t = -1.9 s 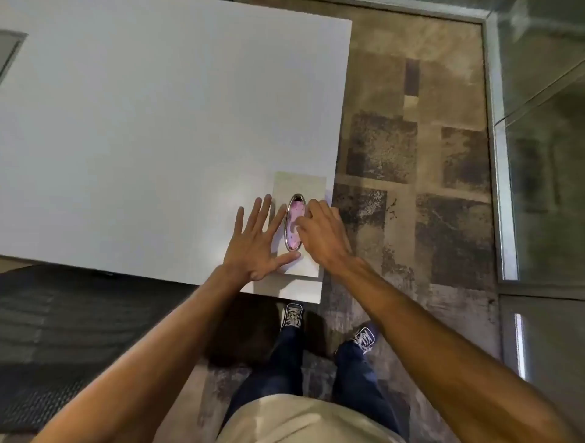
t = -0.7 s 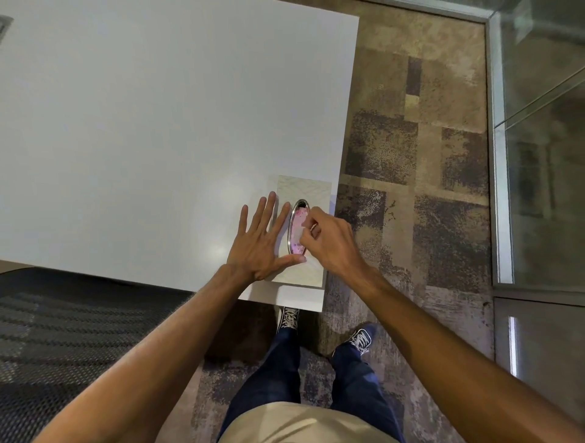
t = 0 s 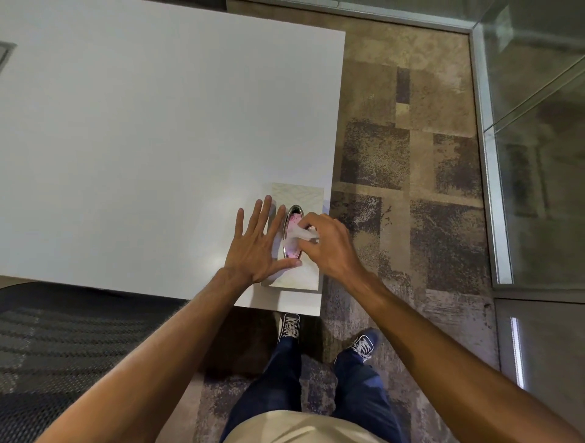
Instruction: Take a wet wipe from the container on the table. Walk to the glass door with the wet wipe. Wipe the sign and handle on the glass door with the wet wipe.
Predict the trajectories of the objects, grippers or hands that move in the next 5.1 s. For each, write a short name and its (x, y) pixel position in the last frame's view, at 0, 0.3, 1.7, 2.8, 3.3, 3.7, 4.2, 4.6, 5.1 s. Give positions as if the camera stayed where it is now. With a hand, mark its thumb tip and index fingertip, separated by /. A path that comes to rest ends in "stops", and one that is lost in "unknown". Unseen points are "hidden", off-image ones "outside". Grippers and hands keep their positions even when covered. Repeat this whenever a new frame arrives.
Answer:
white wet wipe: (301, 234) (329, 216) outside outside outside outside outside outside outside
left hand: (300, 259)/(281, 206) (319, 262)/(298, 198) outside outside outside outside outside outside outside
right hand: (301, 238)/(301, 229) (338, 215)/(337, 209) outside outside outside outside outside outside outside

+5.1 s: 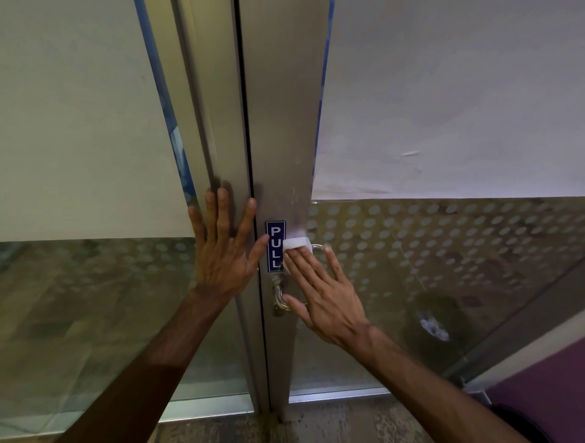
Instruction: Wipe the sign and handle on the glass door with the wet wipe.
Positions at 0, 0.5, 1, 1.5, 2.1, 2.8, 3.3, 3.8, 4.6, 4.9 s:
white wet wipe: (296, 245) (297, 247) (302, 211) (303, 211) (302, 212) (301, 208) (303, 197) (302, 213) (303, 223) (305, 225)
right hand: (285, 292)/(291, 251) (282, 293)/(290, 252) (277, 261)/(293, 219) (277, 261)/(295, 219) (273, 262)/(293, 222) (269, 256)/(292, 215) (274, 246)/(293, 206) (270, 261)/(292, 220) (270, 270)/(295, 230) (271, 270)/(295, 231)

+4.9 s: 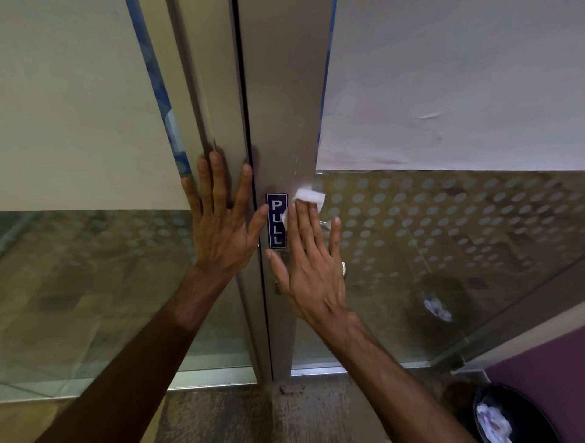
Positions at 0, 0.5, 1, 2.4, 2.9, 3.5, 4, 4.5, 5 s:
white wet wipe: (309, 198) (305, 178) (298, 201) (297, 231) (301, 228) (290, 234) (268, 280) (294, 277) (319, 275)
left hand: (265, 202)/(240, 164) (266, 200)/(241, 163) (266, 200)/(239, 164) (265, 199)/(238, 162) (265, 200)/(238, 162) (263, 205)/(237, 168) (264, 228)/(242, 193) stops
right hand: (272, 245)/(297, 205) (316, 204)/(303, 188) (307, 240)/(293, 204) (312, 267)/(293, 230) (317, 267)/(295, 234) (298, 248)/(289, 235) (272, 279)/(276, 277) (284, 287)/(280, 287) (326, 287)/(315, 282)

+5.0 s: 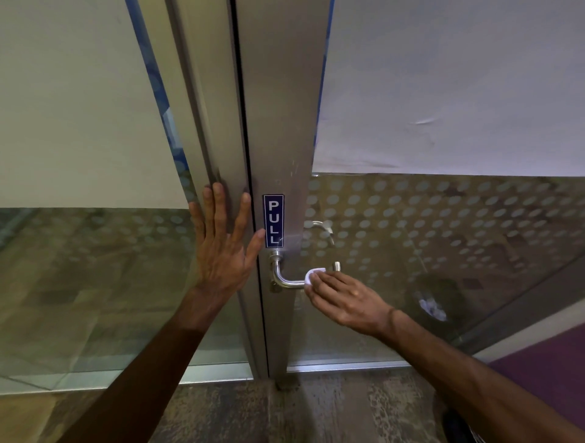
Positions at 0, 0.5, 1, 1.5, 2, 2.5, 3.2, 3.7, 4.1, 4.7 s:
white wet wipe: (314, 275) (282, 283) (311, 275) (334, 275) (335, 275) (330, 284) (278, 275) (276, 270) (295, 277) (323, 279)
left hand: (259, 226)/(237, 191) (260, 224)/(240, 192) (262, 224)/(244, 191) (264, 225)/(244, 191) (264, 224)/(244, 190) (262, 224)/(240, 189) (262, 223)/(238, 190) (264, 224)/(241, 191) (264, 225)/(241, 191) (277, 232)/(254, 197)
right hand: (321, 287)/(310, 282) (296, 285)/(286, 278) (319, 291)/(308, 287) (342, 281)/(336, 264) (339, 270)/(335, 267) (331, 287)/(337, 284) (293, 282)/(283, 269) (288, 279)/(282, 265) (305, 283)/(293, 277) (330, 275)/(323, 279)

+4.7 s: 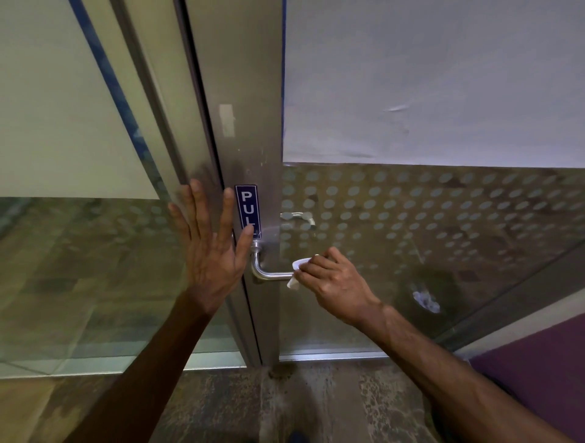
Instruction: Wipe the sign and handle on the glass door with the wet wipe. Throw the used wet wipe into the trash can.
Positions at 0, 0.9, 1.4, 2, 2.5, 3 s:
white wet wipe: (299, 270) (354, 326) (481, 411) outside (581, 437) (531, 426)
left hand: (249, 223)/(222, 187) (336, 314)/(329, 266) (453, 396)/(464, 343) outside (570, 428)/(557, 397) (534, 418)/(532, 394)
right hand: (306, 267)/(300, 271) (373, 338)/(363, 331) (500, 430)/(493, 416) outside outside (545, 433)/(538, 424)

